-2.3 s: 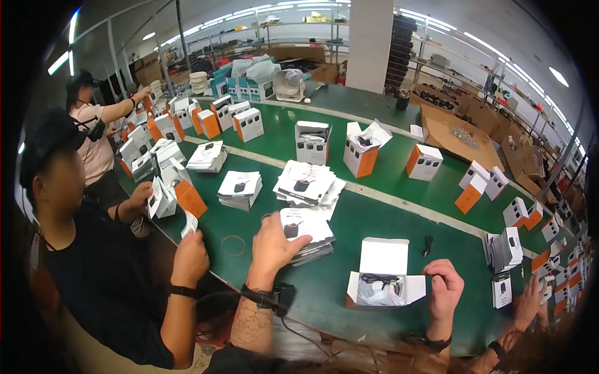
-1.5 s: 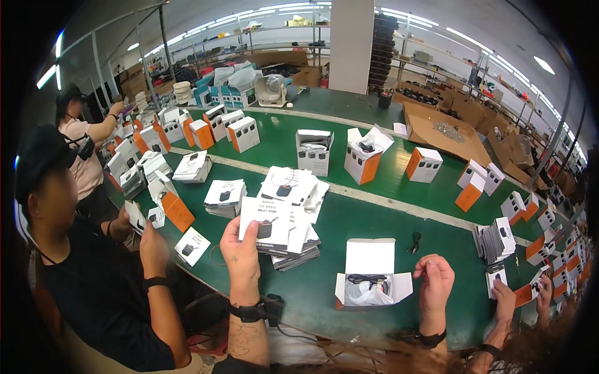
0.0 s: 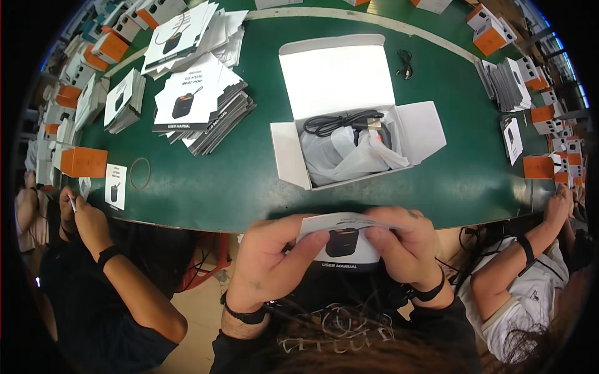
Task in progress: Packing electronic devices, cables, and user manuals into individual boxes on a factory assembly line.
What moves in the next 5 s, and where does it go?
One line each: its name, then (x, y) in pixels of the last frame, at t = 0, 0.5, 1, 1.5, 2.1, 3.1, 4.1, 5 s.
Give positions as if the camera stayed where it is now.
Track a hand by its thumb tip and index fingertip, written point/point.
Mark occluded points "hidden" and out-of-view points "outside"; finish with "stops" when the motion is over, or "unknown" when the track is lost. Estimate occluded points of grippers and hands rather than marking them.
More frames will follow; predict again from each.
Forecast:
white user manual: (343, 240) (343, 243) (345, 241) (339, 226) (402, 248) (331, 130) hidden hidden
white and orange product box: (348, 140) (348, 140) (348, 140) (348, 140) (348, 140) (326, 114) hidden (366, 96)
left hand: (323, 234)/(335, 219) (309, 228)/(325, 215) (289, 242)/(314, 244) (317, 225)/(317, 208) (335, 252)/(334, 238) (342, 185)/(351, 158) (487, 208)/(554, 225) (351, 173)/(362, 159)
right hand: (367, 234)/(358, 218) (367, 234)/(352, 221) (386, 237)/(372, 239) (354, 233)/(353, 203) (408, 233)/(408, 230) (365, 135)/(351, 120) (298, 69)/(299, 64) (356, 134)/(365, 129)

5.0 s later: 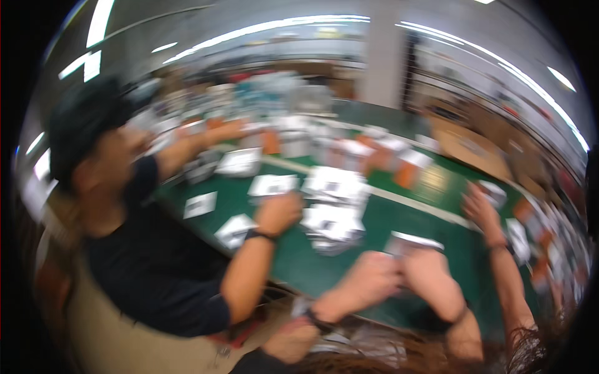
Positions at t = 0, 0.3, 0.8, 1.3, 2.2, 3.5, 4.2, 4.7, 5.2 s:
white and orange product box: (412, 254) (408, 263) (404, 272) (398, 279) (389, 292) (450, 193) (463, 174) stops
white and orange box with bagged device: (336, 156) (336, 156) (336, 156) (336, 156) (336, 156) (336, 156) (336, 156) (423, 169) (391, 195)
left hand: (395, 292)/(403, 283) (404, 290)/(406, 281) (393, 260)/(394, 249) (391, 262)/(396, 261) (398, 283)/(406, 270) (378, 308)/(380, 292) (375, 305)/(375, 292) stops
right hand: (401, 275)/(407, 273) (407, 273)/(406, 258) (444, 264)/(444, 240) (415, 271)/(417, 256) (414, 285)/(418, 262) (442, 212)/(455, 205) (418, 192)/(419, 178) (411, 188)/(413, 176) (402, 213)/(401, 206)

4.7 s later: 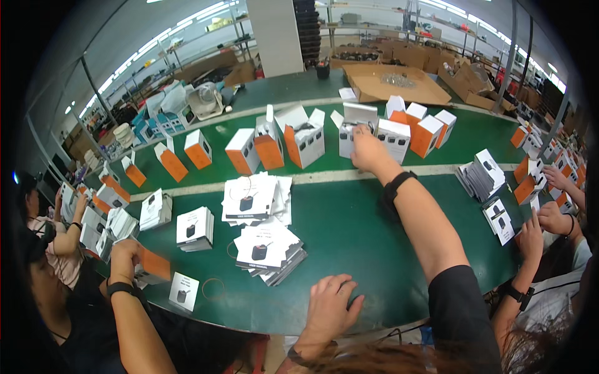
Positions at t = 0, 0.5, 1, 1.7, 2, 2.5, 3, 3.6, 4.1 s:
white and orange box with bagged device: (357, 134) (326, 185) (313, 202) stops
white and orange box with black-orange device: (304, 137) (304, 137) (304, 137) (369, 144) (364, 202) (361, 209) stops
right hand: (353, 152)/(350, 137) (350, 190)/(346, 183) (341, 160)/(338, 154) (374, 141)/(379, 138) (370, 207)/(374, 198) (372, 250)/(367, 222) stops

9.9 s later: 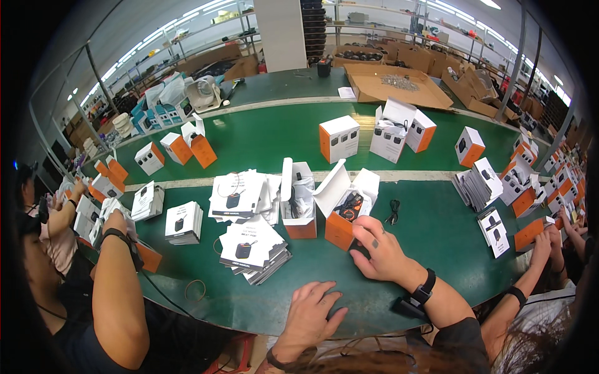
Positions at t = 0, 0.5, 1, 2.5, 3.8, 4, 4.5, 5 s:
white and orange box with black-orange device: (347, 208) (347, 208) (347, 208) (350, 228) (345, 261) stops
white user manual: (244, 248) (244, 248) (244, 248) (244, 248) (225, 248) (237, 313) (304, 331) (314, 321)

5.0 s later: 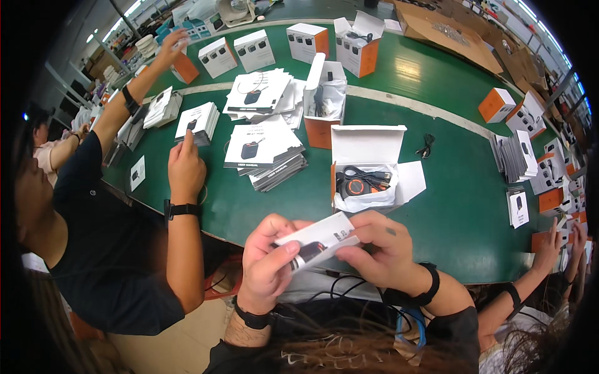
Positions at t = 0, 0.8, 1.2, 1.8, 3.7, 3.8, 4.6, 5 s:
white and orange box with black-orange device: (367, 178) (367, 178) (367, 178) (367, 178) (372, 170) (368, 169) (378, 179) (385, 188)
white user manual: (316, 242) (324, 241) (323, 243) (321, 239) (409, 199) (403, 198) (400, 194) (386, 200)
left hand: (289, 244)/(291, 235) (304, 245)/(310, 233) (304, 246)/(310, 236) (303, 242)/(309, 234) (372, 214)/(369, 171) (356, 205)/(356, 168) (360, 202)/(362, 196) (374, 225)/(374, 219)
right hand: (333, 257)/(344, 242) (334, 250)/(363, 227) (333, 249)/(353, 233) (332, 246)/(348, 234) (419, 205)/(421, 199) (411, 208)/(415, 194) (406, 215)/(415, 193) (410, 211)/(404, 195)

